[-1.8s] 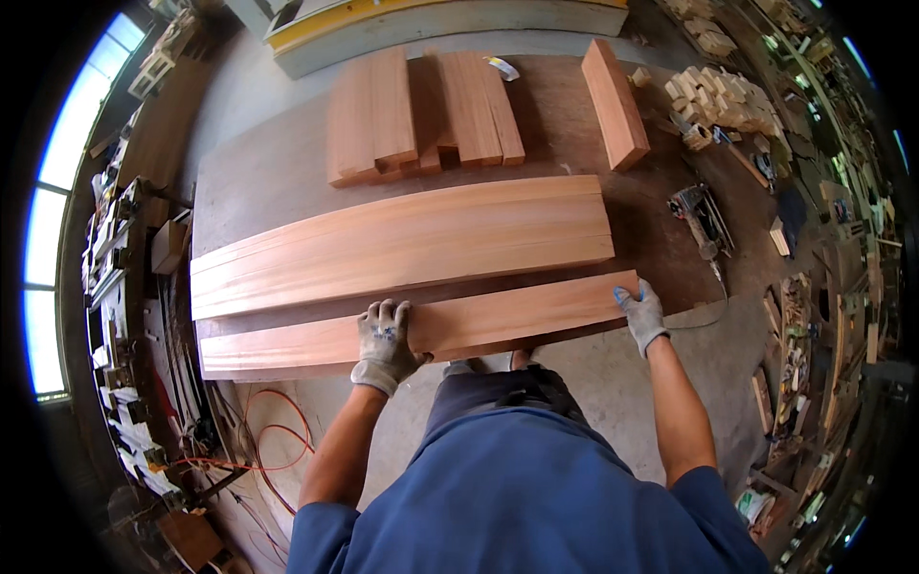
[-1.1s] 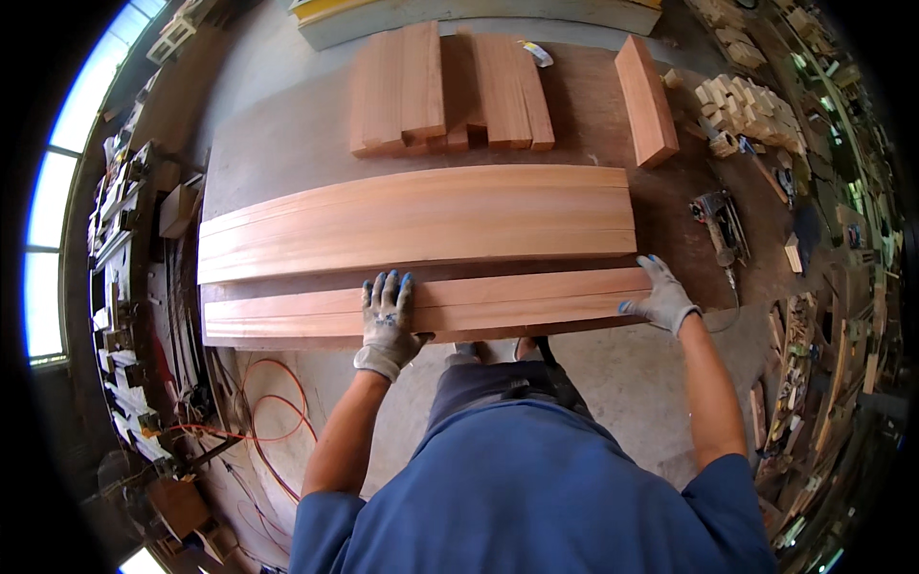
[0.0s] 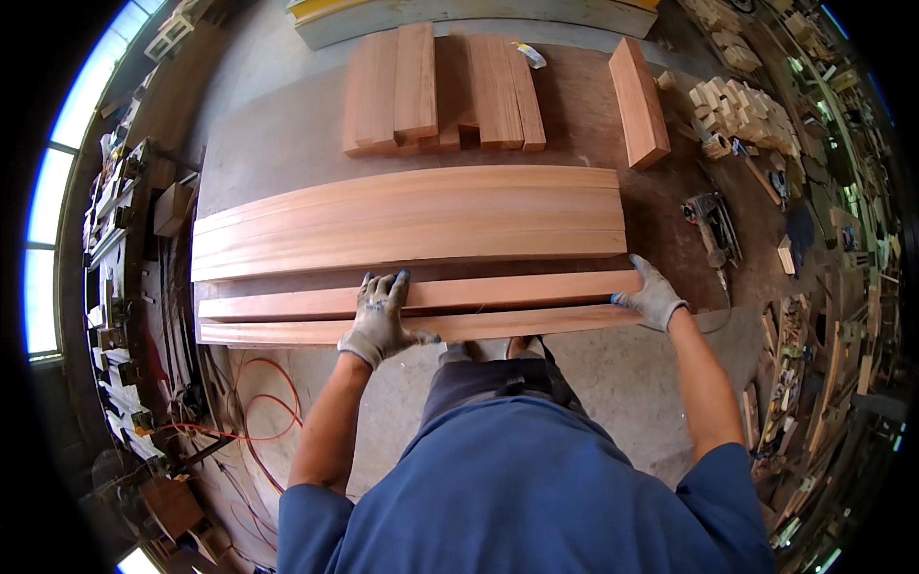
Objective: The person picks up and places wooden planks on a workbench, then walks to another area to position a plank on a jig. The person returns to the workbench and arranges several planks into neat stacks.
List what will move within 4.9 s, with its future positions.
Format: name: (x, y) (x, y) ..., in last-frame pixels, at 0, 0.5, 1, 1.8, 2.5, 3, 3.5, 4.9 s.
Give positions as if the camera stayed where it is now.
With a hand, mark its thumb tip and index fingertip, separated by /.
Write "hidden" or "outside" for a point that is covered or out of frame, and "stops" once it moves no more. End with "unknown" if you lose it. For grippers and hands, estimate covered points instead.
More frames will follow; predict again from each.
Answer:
long narrow wooden plank: (428, 294) (402, 286) (369, 272) (384, 280) (403, 285) (420, 274) (420, 274) (421, 266)
long narrow wooden plank: (431, 329) (403, 324) (403, 324) (403, 324) (403, 324) (403, 324) (429, 306) (420, 290)
left hand: (430, 336)/(404, 272) (388, 309)/(366, 301) (299, 309)/(344, 265) (369, 284)/(378, 291) (357, 276)/(358, 286) (349, 301)/(347, 301) (355, 318)/(351, 319) (359, 307)/(361, 308)
right hand: (615, 301)/(635, 258) (659, 274)/(669, 239) (738, 252)/(748, 203) (681, 258)/(675, 266) (668, 258)/(657, 266) (651, 269)/(655, 280) (646, 273)/(632, 287) (611, 269)/(608, 274)

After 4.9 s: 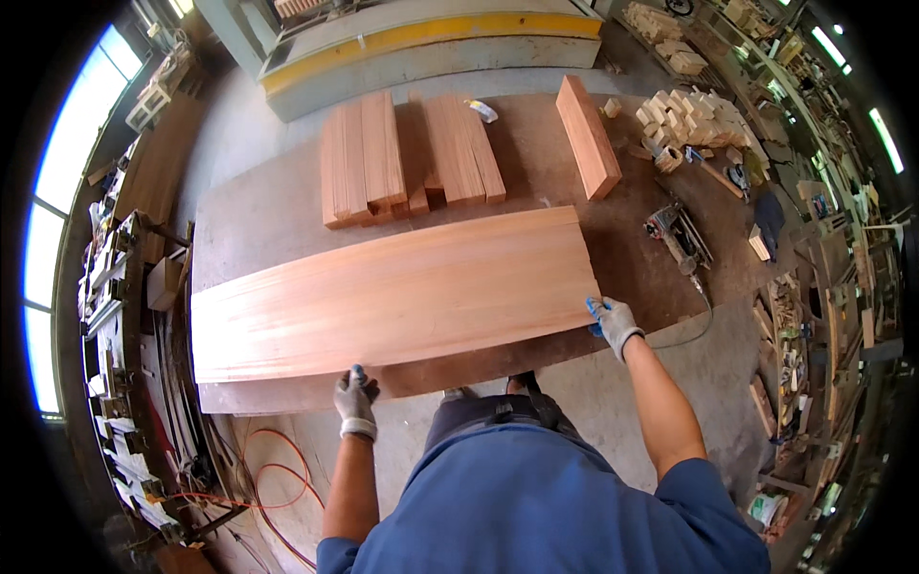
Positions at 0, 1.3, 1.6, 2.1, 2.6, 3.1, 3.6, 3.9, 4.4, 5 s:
long narrow wooden plank: (409, 323) (361, 334) (356, 337) (339, 332) (351, 336) (383, 326) (393, 356) (394, 358) (353, 367) (322, 369)
long narrow wooden plank: (412, 346) (369, 357) (364, 359) (346, 353) (359, 359) (387, 354) (396, 382) (397, 382) (357, 391) (319, 391)
wide panel of wooden planks: (399, 273) (362, 284) (355, 290) (344, 289) (357, 286) (384, 277) (391, 305) (395, 302) (339, 313) (304, 321)
left hand: (356, 367)/(358, 368) (442, 327)/(408, 299) (442, 331)/(408, 301) (440, 330)/(412, 295) (349, 264)/(330, 256) (355, 262)/(336, 264) (365, 292)/(345, 293) (361, 294)/(341, 277) (320, 398)/(285, 384) (296, 377)/(304, 392)
right hand: (589, 298)/(587, 304) (516, 298)/(530, 256) (514, 299)/(530, 257) (530, 294)/(546, 259) (493, 361)/(516, 294) (489, 360)/(508, 298) (510, 380)/(524, 323) (505, 379)/(522, 320) (549, 274)/(563, 242) (441, 262)/(462, 253)

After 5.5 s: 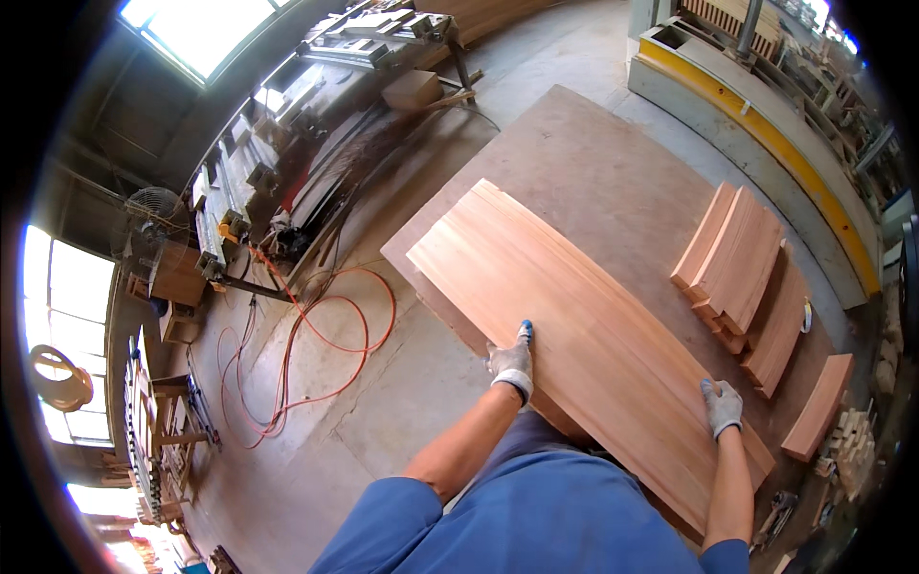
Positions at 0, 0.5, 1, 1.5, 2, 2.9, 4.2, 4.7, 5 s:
long narrow wooden plank: (577, 376) (581, 380) (546, 372) (546, 372) (546, 372) (546, 372) hidden hidden hidden
long narrow wooden plank: (561, 395) (560, 412) (498, 440) (498, 440) (498, 440) (498, 440) hidden hidden hidden
wide panel of wooden planks: (610, 339) (618, 352) (574, 350) (574, 350) (574, 350) (574, 350) (574, 350) hidden hidden
left hand: (528, 325)/(486, 341) (555, 361)/(515, 355) (494, 496)/(480, 498) (514, 526)/(516, 527) (478, 525)/(480, 525) (516, 515)/(512, 515) (485, 556)/(492, 553) (460, 549)/(468, 547) (405, 555)/(411, 551)
right hand: (705, 383)/(713, 392) (707, 369)/(717, 382) (713, 355)/(722, 345) (611, 325)/(629, 299) (562, 303)/(591, 272) (557, 321)/(577, 287) (506, 413)/(504, 406) (384, 432)/(391, 422) (287, 495)/(292, 492)

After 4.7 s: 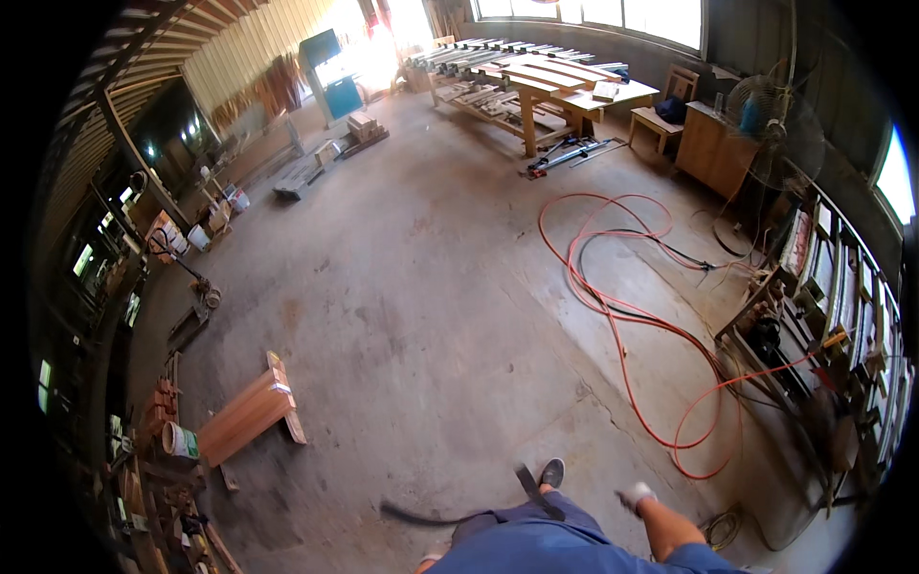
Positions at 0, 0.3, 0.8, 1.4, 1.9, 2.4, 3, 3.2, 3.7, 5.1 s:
left hand: (449, 538)/(446, 540) (448, 488)/(450, 490) (452, 438)/(452, 443) (444, 284)/(443, 287) (451, 300)/(451, 309) (423, 206)/(425, 209) (436, 209)/(435, 214) (437, 188)/(436, 194) (437, 170)/(438, 176) (480, 87)/(489, 92)
right hand: (615, 493)/(623, 501) (551, 358)/(552, 365) (611, 411)/(613, 417) (581, 241)/(586, 251) (499, 27)/(496, 16) (479, 16)/(475, 5) (485, 101)/(489, 103) (487, 95)/(492, 96) (507, 89)/(516, 85) (512, 98)/(523, 89)

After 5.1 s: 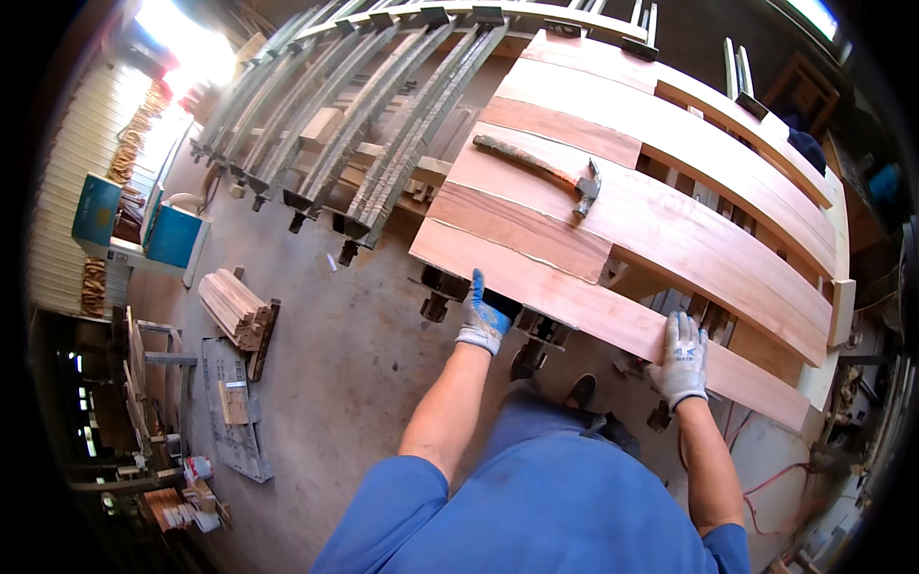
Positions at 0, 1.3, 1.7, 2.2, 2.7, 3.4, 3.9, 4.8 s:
left hand: (477, 270)/(505, 263) (533, 291)/(527, 275) (532, 292)/(524, 277) (531, 288)/(525, 274) (499, 309)/(509, 299) (507, 335)/(515, 330) (516, 346)/(520, 339) (457, 314)/(438, 296)

